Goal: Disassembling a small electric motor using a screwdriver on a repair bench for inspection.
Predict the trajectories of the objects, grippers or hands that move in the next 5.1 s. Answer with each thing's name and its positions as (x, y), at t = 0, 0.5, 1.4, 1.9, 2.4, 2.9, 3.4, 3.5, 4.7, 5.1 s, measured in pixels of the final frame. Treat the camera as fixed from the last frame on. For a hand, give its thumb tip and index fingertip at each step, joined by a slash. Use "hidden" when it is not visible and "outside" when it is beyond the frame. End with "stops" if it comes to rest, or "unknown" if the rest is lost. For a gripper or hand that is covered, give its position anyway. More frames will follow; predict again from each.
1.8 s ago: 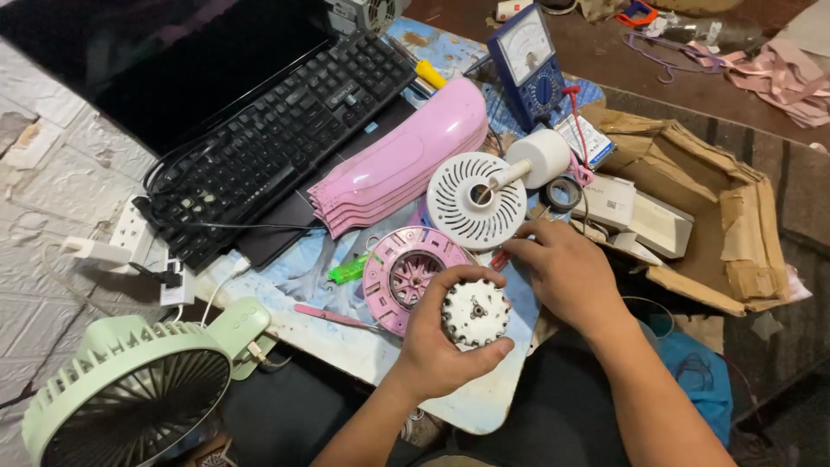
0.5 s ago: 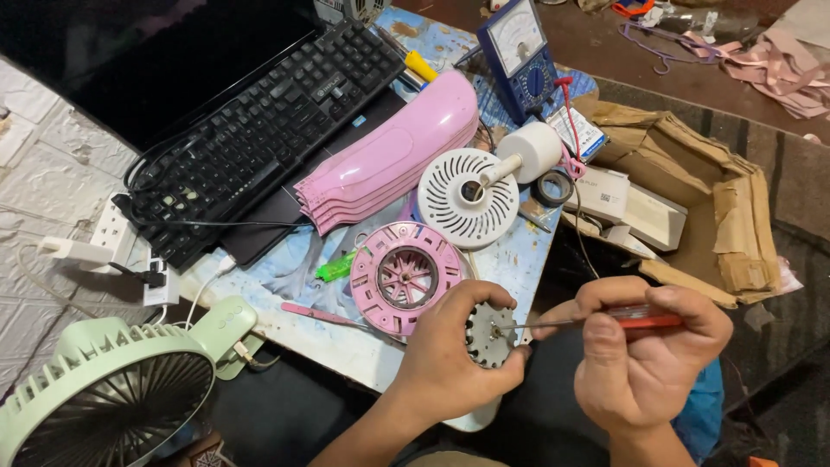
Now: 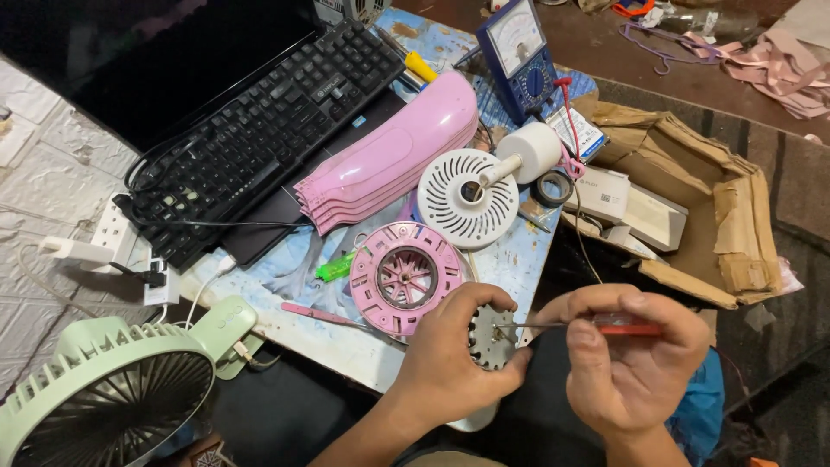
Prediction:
small round toothed metal motor: (492, 336) (515, 344) (503, 331) (503, 333) (505, 337) (504, 339) (512, 338) (512, 341) (497, 348) (488, 339)
small red screwdriver: (604, 328) (549, 333) (540, 313) (539, 306) (542, 308) (543, 309) (603, 285) (603, 282) (497, 272) (497, 272)
left hand: (523, 351)/(509, 306) (551, 347)/(531, 318) (533, 340)/(521, 311) (527, 330)/(517, 314) (527, 335)/(519, 323) (532, 343)/(525, 326) (538, 342)/(536, 320) (537, 348)/(535, 323) (516, 349)/(512, 331) (515, 338)/(503, 319)
right hand: (583, 326)/(633, 300) (725, 337)/(638, 346) (703, 287)/(626, 334) (712, 298)/(626, 324) (699, 290)/(628, 332) (706, 311)/(645, 351) (753, 300)/(720, 307) (702, 278)/(671, 283) (531, 297)/(526, 294) (554, 248)/(551, 239)

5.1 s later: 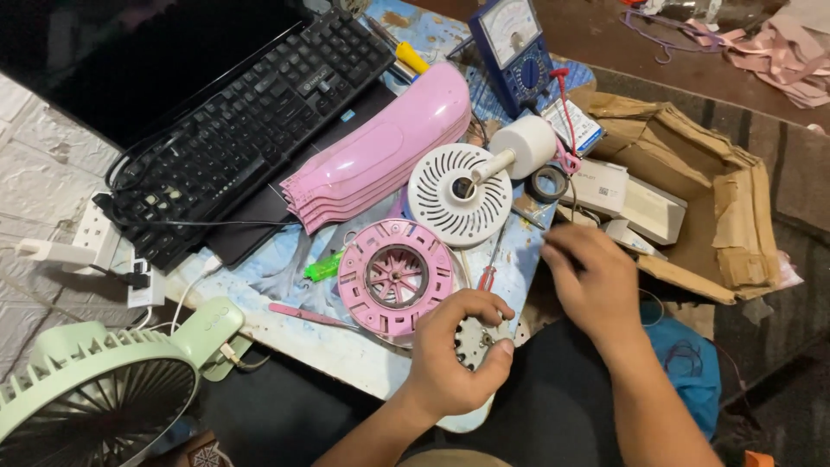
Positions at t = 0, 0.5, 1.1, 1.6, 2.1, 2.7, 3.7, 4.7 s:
small round toothed metal motor: (477, 342) (479, 337) (479, 323) (477, 319) (503, 335) (498, 343) (500, 346) (506, 351)
large screwdriver with translucent amber-red handle: (528, 218) (531, 219) (534, 221) (562, 243) (723, 245) (657, 334) (639, 333) (655, 333)
left hand: (505, 342)/(492, 323) (507, 340)/(494, 319) (509, 324)/(502, 302) (509, 322)/(497, 294) (532, 339)/(523, 315) (523, 345)/(519, 327) (519, 343)/(517, 329) (525, 352)/(524, 337)
right hand: (548, 247)/(545, 238) (530, 211)/(512, 180) (552, 227)/(545, 228) (581, 260)/(566, 259) (760, 244)/(823, 174) (822, 365)/(750, 295) (755, 325)/(824, 283) outside/(731, 308)

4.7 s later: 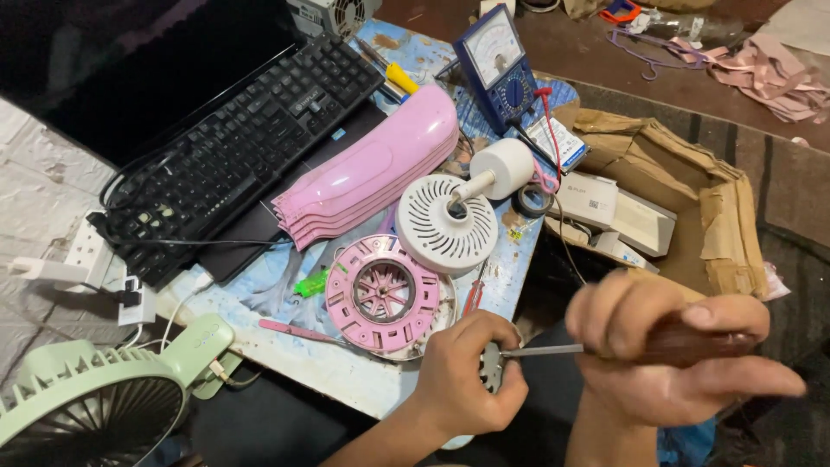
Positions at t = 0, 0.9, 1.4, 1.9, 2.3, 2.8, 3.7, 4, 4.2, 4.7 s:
small round toothed metal motor: (492, 366) (474, 349) (485, 353) (478, 344) (440, 335) (444, 334) (435, 324) stops
large screwdriver with translucent amber-red handle: (622, 346) (600, 320) (605, 338) (608, 318) (557, 286) (561, 287) (553, 290) (553, 282) (553, 285) (553, 297)
left hand: (510, 366)/(509, 351) (496, 347)/(494, 334) (506, 355)/(506, 340) (502, 344)/(496, 332) (466, 330)/(461, 319) (468, 331)/(465, 319) (458, 321)/(460, 309) stops
right hand: (790, 388)/(694, 322) (657, 350)/(692, 297) (776, 331)/(702, 357) (805, 304)/(704, 316) (644, 275)/(634, 201) (600, 279)/(636, 243) (637, 299)/(655, 251) (618, 286)/(635, 253) (617, 295)/(642, 263) (626, 304)/(654, 277)

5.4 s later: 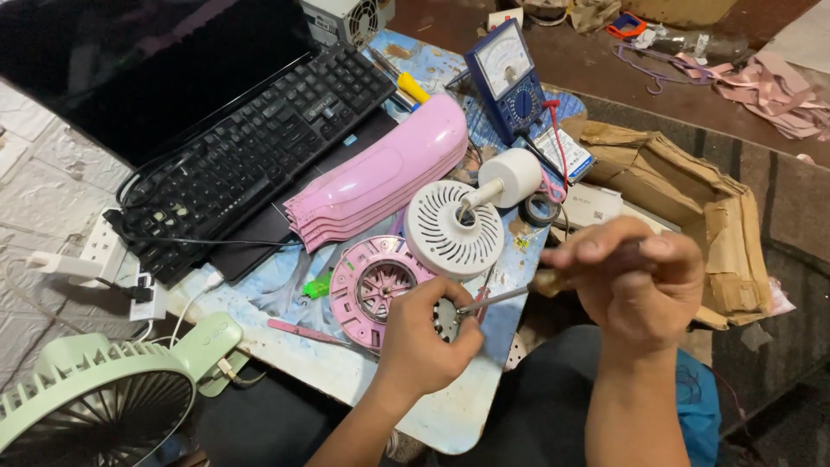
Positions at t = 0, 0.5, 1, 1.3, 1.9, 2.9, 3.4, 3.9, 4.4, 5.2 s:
large screwdriver with translucent amber-red handle: (560, 279) (577, 281) (569, 281) (573, 287) (574, 280) (577, 275) (568, 271) (573, 270) (575, 272) (614, 252)
right hand: (634, 279)/(647, 247) (640, 290)/(676, 275) (645, 290)/(663, 252) (663, 295)/(688, 245) (655, 286)/(685, 233) (647, 289)/(664, 238) (654, 270)/(664, 221) (654, 257)/(685, 208) (655, 274)/(666, 234) (698, 245)/(722, 184)

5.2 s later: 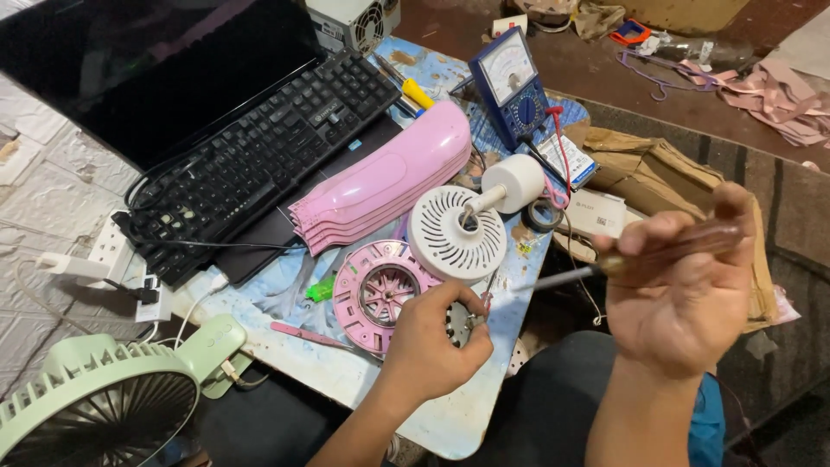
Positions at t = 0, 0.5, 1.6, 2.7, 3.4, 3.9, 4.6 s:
large screwdriver with translucent amber-red handle: (616, 262) (509, 308) (501, 311) (495, 317) (501, 313) (554, 287) (593, 317)
left hand: (482, 328)/(480, 317) (499, 346)/(482, 270) (493, 349)/(475, 260) (479, 347)/(476, 260) (486, 351)/(481, 267) (503, 364)/(480, 266) (487, 333)/(484, 307)
right hand: (700, 256)/(724, 195) (486, 316)/(483, 309) (481, 314)/(481, 294) (491, 319)/(471, 291) (478, 313)/(481, 295) (540, 271)/(537, 268) (661, 309)/(697, 300)

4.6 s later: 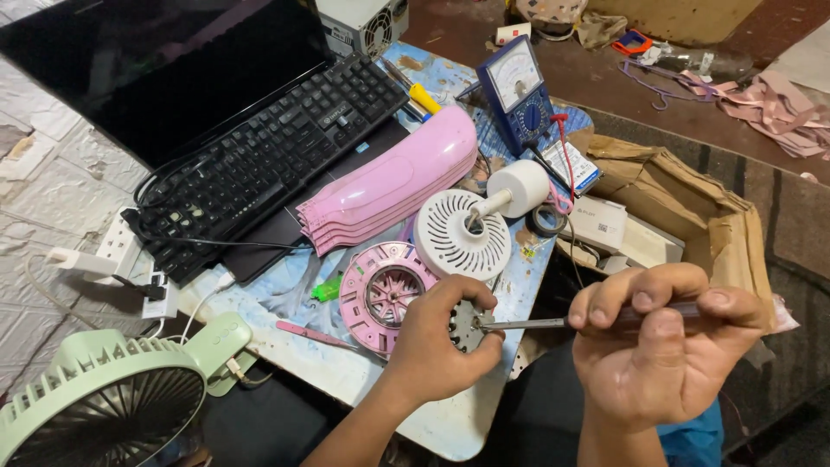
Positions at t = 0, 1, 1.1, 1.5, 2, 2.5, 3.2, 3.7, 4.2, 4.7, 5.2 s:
small round toothed metal motor: (467, 326) (481, 338) (475, 328) (459, 318) (469, 321) (468, 321) (478, 324) (480, 331) (480, 327) (478, 330) (462, 316)
large screwdriver with translucent amber-red handle: (599, 319) (588, 337) (586, 323) (575, 304) (589, 313) (585, 311) (601, 320) (606, 327) (606, 330) (601, 325) (585, 296)
left hand: (492, 335)/(489, 308) (501, 351)/(505, 328) (495, 338)/(497, 316) (480, 325)/(479, 302) (489, 330)/(491, 309) (487, 329)/(489, 310) (499, 341)/(500, 323) (500, 345)/(501, 325) (502, 344)/(501, 327) (497, 339)/(496, 317) (481, 320)/(477, 297)
right hand: (666, 312)/(702, 303) (649, 355)/(658, 343) (670, 334)/(672, 308) (654, 309)/(656, 271) (763, 357)/(665, 312) (710, 289)/(678, 294) (772, 291)/(709, 316) (777, 298)/(716, 313) (819, 327)/(698, 351) (804, 329)/(703, 309) (631, 277)/(657, 249)

